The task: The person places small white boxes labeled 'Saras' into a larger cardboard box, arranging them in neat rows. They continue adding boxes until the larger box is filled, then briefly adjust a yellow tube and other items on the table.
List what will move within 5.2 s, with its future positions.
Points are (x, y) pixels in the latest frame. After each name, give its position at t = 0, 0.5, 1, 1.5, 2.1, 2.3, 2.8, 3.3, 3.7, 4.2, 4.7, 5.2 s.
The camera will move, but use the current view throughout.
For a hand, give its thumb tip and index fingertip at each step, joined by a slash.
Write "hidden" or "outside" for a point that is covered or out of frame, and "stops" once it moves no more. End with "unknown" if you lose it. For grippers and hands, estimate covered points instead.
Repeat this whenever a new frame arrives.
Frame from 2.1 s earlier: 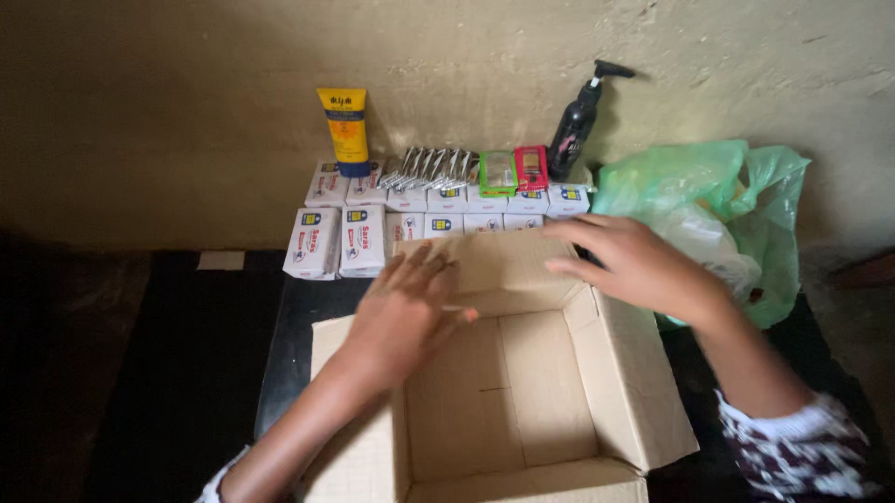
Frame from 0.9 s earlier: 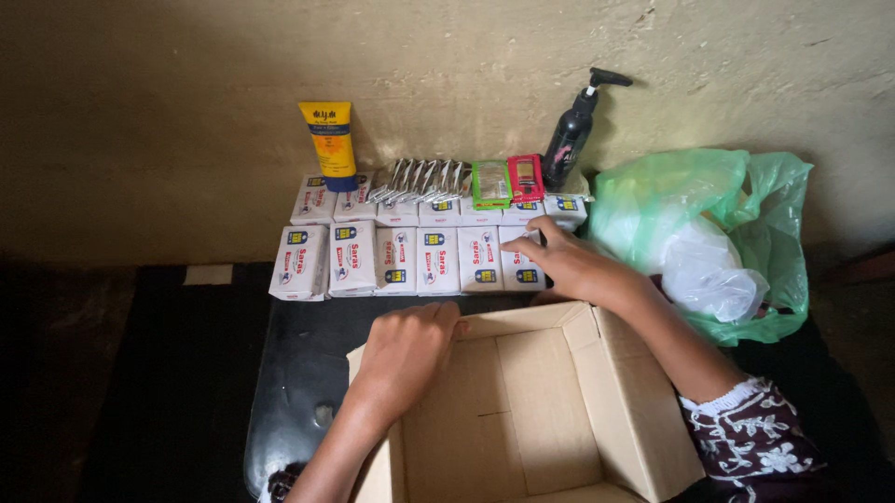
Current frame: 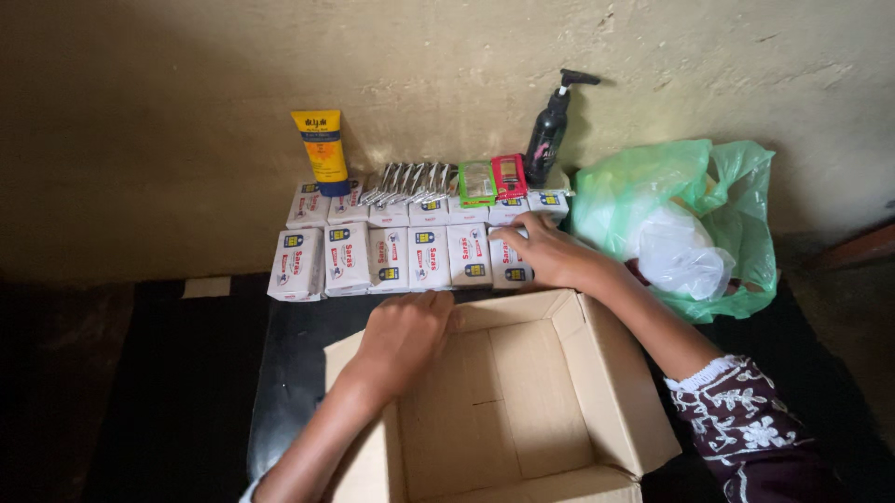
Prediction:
white Saras soap box: (510, 257) (517, 241) (520, 253) (501, 354) (460, 377) (455, 378) (438, 387) (432, 389) (427, 381) stops
left hand: (457, 319)/(439, 312) (507, 286)/(479, 286) (472, 279)/(474, 268) (463, 268)/(465, 279) (465, 274)/(463, 279) (463, 274)/(461, 281) (464, 274)/(463, 281) (465, 274)/(461, 279) (466, 275)/(462, 281) (465, 277)/(461, 280) (460, 277)/(462, 286) (465, 317)/(455, 312)
right hand: (522, 283)/(494, 234) (522, 274)/(507, 202) (530, 297)/(521, 213) (531, 402)/(493, 319) (479, 423)/(451, 359) (476, 425)/(446, 365) (465, 426)/(426, 372) (464, 420)/(431, 381) (464, 406)/(438, 378) (469, 399)/(450, 381) (492, 315)/(484, 300) (499, 286)/(476, 223)

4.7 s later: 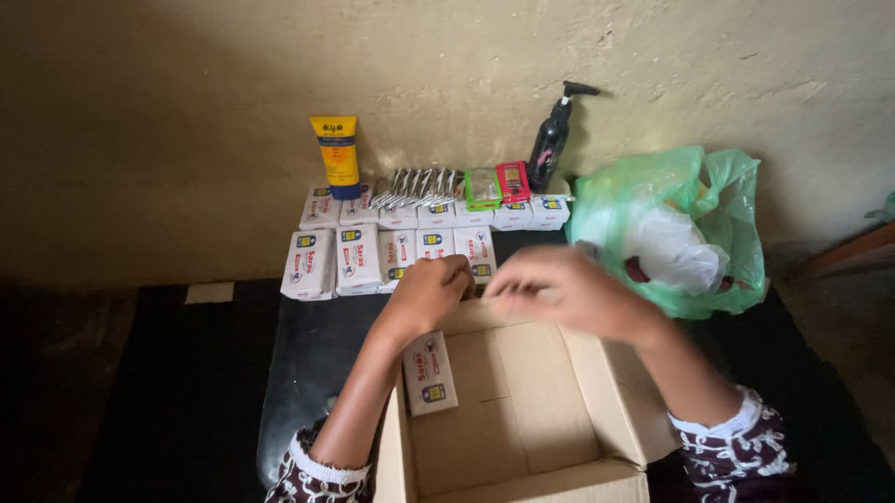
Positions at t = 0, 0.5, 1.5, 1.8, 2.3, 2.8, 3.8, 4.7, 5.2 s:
white Saras soap box: (475, 254) (475, 254) (476, 255) (476, 257) (477, 261) (482, 248) (504, 383) (474, 371) (471, 364)
left hand: (466, 275)/(467, 284) (471, 313)/(461, 308) (474, 310)/(462, 307) stops
right hand: (502, 307)/(493, 293) (502, 284)/(480, 224) (495, 285)/(460, 243) (497, 278)/(460, 245) (492, 291)/(455, 237) (490, 285)/(477, 208) (530, 433)/(472, 333) (496, 405)/(455, 333) (495, 402)/(466, 343)

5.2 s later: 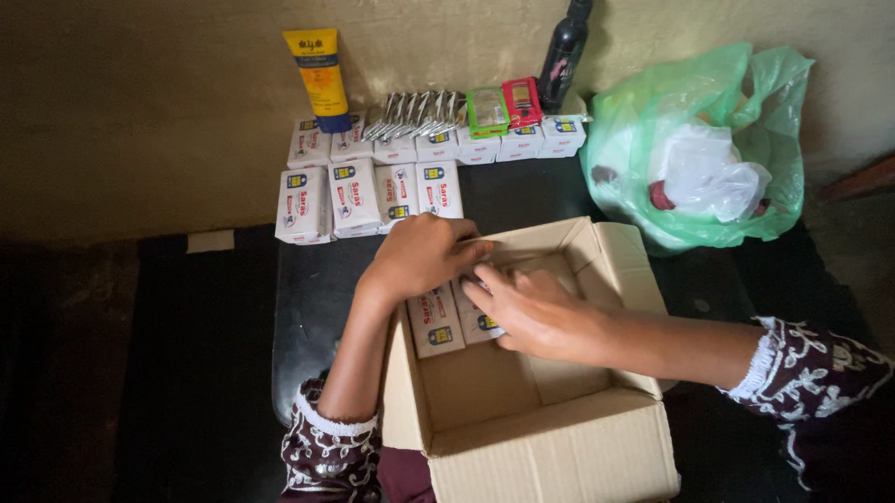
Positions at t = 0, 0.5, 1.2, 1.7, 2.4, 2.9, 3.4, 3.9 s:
right hand: (504, 345)/(473, 287) (506, 349)/(474, 292) (516, 184)/(514, 170) (462, 199)/(450, 163) (458, 220)/(428, 174) (457, 213)/(428, 166) (450, 215)/(427, 170) (459, 224)/(432, 170)

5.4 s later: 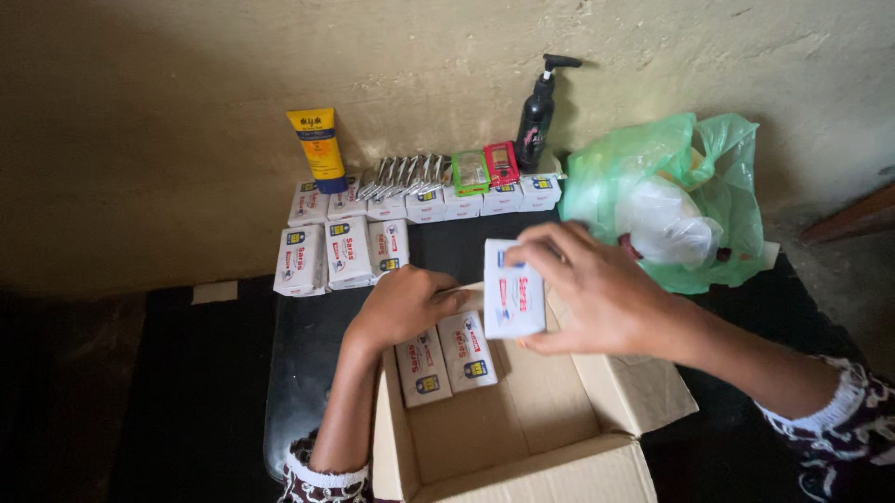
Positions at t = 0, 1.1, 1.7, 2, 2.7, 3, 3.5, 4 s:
white Saras soap box: (513, 289) (516, 343) stops
right hand: (528, 337)/(514, 258) (537, 381)/(510, 322) (539, 376)/(504, 317) (533, 379)/(506, 319) (539, 377)/(505, 325) (532, 373)/(505, 335) (417, 270)/(420, 237) (365, 295)/(325, 232)

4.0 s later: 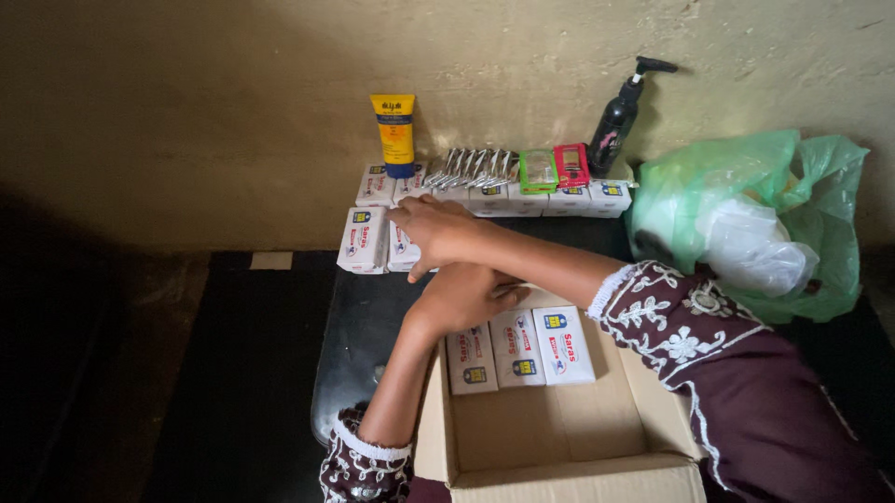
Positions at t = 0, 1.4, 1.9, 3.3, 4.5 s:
white Saras soap box: (404, 238) (405, 237) (445, 218) (612, 347) (609, 348)
left hand: (520, 295)/(519, 279) (518, 295)/(520, 282) (524, 295)/(507, 297) (529, 292)/(513, 293) (530, 293)/(514, 292)
right hand: (421, 280)/(390, 214) (420, 278)/(385, 224) (449, 260)/(424, 191) (627, 359)/(586, 336) (638, 379)/(573, 328)

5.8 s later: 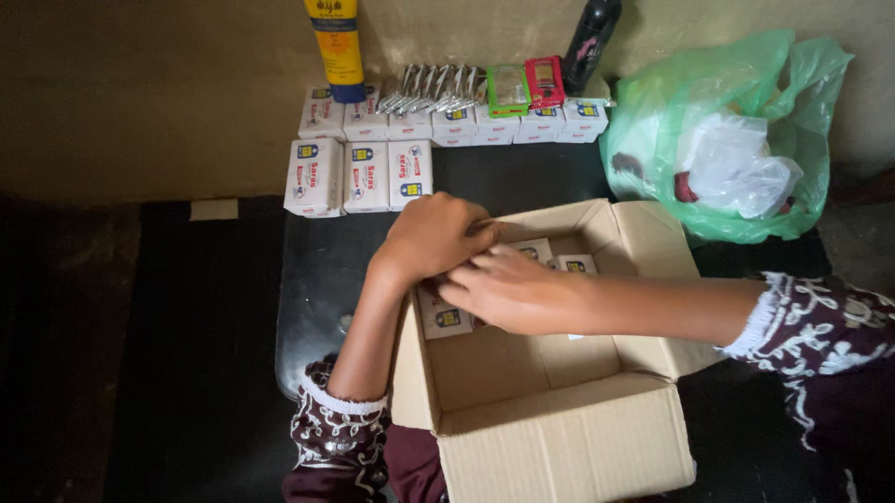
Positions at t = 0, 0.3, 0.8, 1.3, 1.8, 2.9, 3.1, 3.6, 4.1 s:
white Saras soap box: (445, 302) (443, 301) (449, 339) (451, 358) stops
white Saras soap box: (488, 289) (488, 289) (488, 289) (493, 308) (488, 302) (452, 284) stops
white Saras soap box: (534, 271) (534, 271) (534, 271) (534, 271) (534, 271) (531, 277) (531, 275) (520, 285) (516, 284)
white Saras soap box: (580, 291) (580, 291) (580, 291) (580, 291) (580, 291) (580, 291) (580, 291) (591, 336) (589, 336)
right hand: (484, 311)/(451, 289) (487, 331)/(462, 299) (499, 345)/(470, 321) (512, 353)/(471, 296) (486, 335)/(479, 278) (532, 300)/(522, 253) (540, 321)/(529, 245) (536, 333)/(509, 262) (502, 320)/(494, 252)

